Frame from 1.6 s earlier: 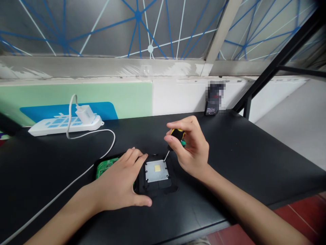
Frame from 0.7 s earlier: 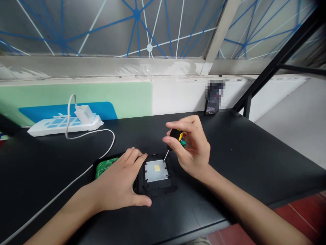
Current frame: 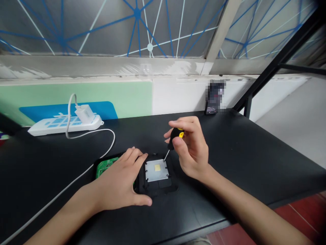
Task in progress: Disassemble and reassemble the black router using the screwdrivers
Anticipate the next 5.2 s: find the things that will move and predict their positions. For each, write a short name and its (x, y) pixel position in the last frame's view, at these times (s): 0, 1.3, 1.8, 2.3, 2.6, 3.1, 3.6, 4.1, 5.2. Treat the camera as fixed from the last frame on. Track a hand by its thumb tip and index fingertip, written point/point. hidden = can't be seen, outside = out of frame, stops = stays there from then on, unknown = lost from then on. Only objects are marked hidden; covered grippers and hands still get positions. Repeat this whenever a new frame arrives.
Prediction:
right hand: (172, 139)/(169, 123) (180, 138)/(173, 124) (187, 135)/(176, 123) (169, 138)/(171, 118) (179, 137)/(172, 124) (181, 135)/(175, 120) (178, 136)/(173, 120) (162, 147)/(171, 130) (184, 134)/(178, 120)

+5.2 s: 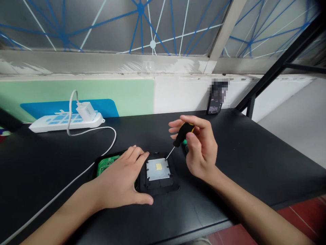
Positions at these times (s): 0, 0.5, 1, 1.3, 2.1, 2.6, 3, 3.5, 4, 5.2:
black and yellow screwdriver: (180, 137) (177, 137) (185, 133) (180, 127) (174, 130) (175, 129) (181, 130) (184, 140) (178, 146) (182, 161)
left hand: (152, 199)/(151, 155) (153, 200)/(152, 156) (153, 200)/(152, 156) (153, 207)/(152, 157) (156, 190)/(154, 149) (155, 181)/(151, 149) (153, 179)/(151, 150) (151, 207)/(152, 156) (152, 210)/(153, 157) (147, 203)/(151, 157)
right hand: (187, 133)/(182, 118) (183, 133)/(178, 116) (185, 127)/(194, 110) (181, 123)/(192, 114) (175, 126)/(185, 118) (177, 126)/(187, 118) (182, 122)/(191, 113) (182, 129)/(190, 115) (172, 141)/(181, 124) (191, 156)/(191, 150)

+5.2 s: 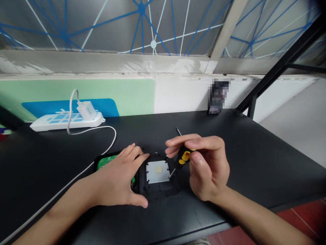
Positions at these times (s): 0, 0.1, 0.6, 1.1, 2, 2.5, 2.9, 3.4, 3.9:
right hand: (190, 155)/(190, 148) (196, 154)/(192, 147) (170, 158)/(187, 144) (177, 172)/(185, 144) (195, 153)/(191, 143) (175, 165)/(185, 147) (197, 161)/(190, 148) (172, 157)/(182, 146) (190, 159)/(188, 143)

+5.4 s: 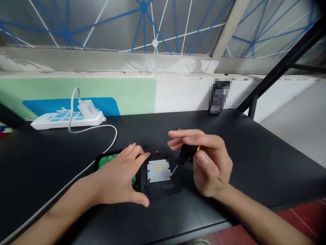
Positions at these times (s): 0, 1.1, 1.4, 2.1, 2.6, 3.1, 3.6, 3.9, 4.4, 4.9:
black and yellow screwdriver: (184, 155) (186, 155) (185, 157) (183, 155) (182, 153) (183, 154) (183, 153) (182, 152) (183, 149) (189, 136)
right hand: (193, 153)/(187, 142) (196, 147)/(190, 135) (177, 155)/(184, 140) (176, 151)/(182, 141) (177, 150)/(181, 132) (175, 151)/(182, 134) (179, 149)/(183, 132) (192, 147)/(185, 128) (191, 144)/(186, 124) (205, 128)/(206, 113)

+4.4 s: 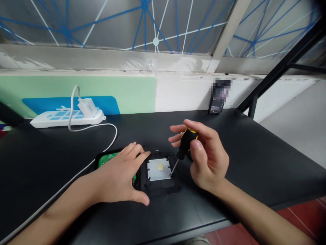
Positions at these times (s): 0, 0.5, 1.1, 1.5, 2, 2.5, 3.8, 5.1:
black and yellow screwdriver: (184, 148) (190, 135) (179, 132) (179, 131) (182, 131) (185, 131) (151, 143) (148, 148)
left hand: (148, 202)/(151, 154) (149, 202)/(151, 154) (158, 198)/(155, 155) (159, 193)/(158, 152) (157, 189)/(157, 153) (152, 200)/(152, 156) (154, 204)/(148, 163) (155, 203)/(157, 157)
right hand: (191, 143)/(187, 123) (206, 126)/(208, 111) (191, 126)/(193, 116) (190, 126)/(193, 117) (192, 126)/(196, 116) (196, 126)/(201, 114) (144, 142)/(146, 124) (148, 144)/(142, 132)

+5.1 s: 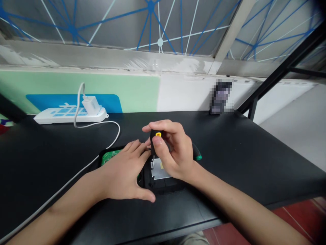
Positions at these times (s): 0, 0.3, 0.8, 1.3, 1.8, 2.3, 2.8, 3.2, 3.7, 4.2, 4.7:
black and yellow screwdriver: (155, 144) (155, 144) (157, 148) (156, 150) (161, 144) (160, 147) (161, 149) (159, 145) (160, 150) (162, 151) (163, 147)
right hand: (154, 140)/(150, 128) (144, 146)/(148, 134) (156, 152)/(149, 141) (139, 154)/(146, 144) (154, 148)/(154, 136) (160, 144)/(150, 136) (149, 156)/(151, 139) (162, 142)/(152, 130) (146, 151)/(152, 146) (144, 158)/(150, 143) (166, 146)/(154, 136)

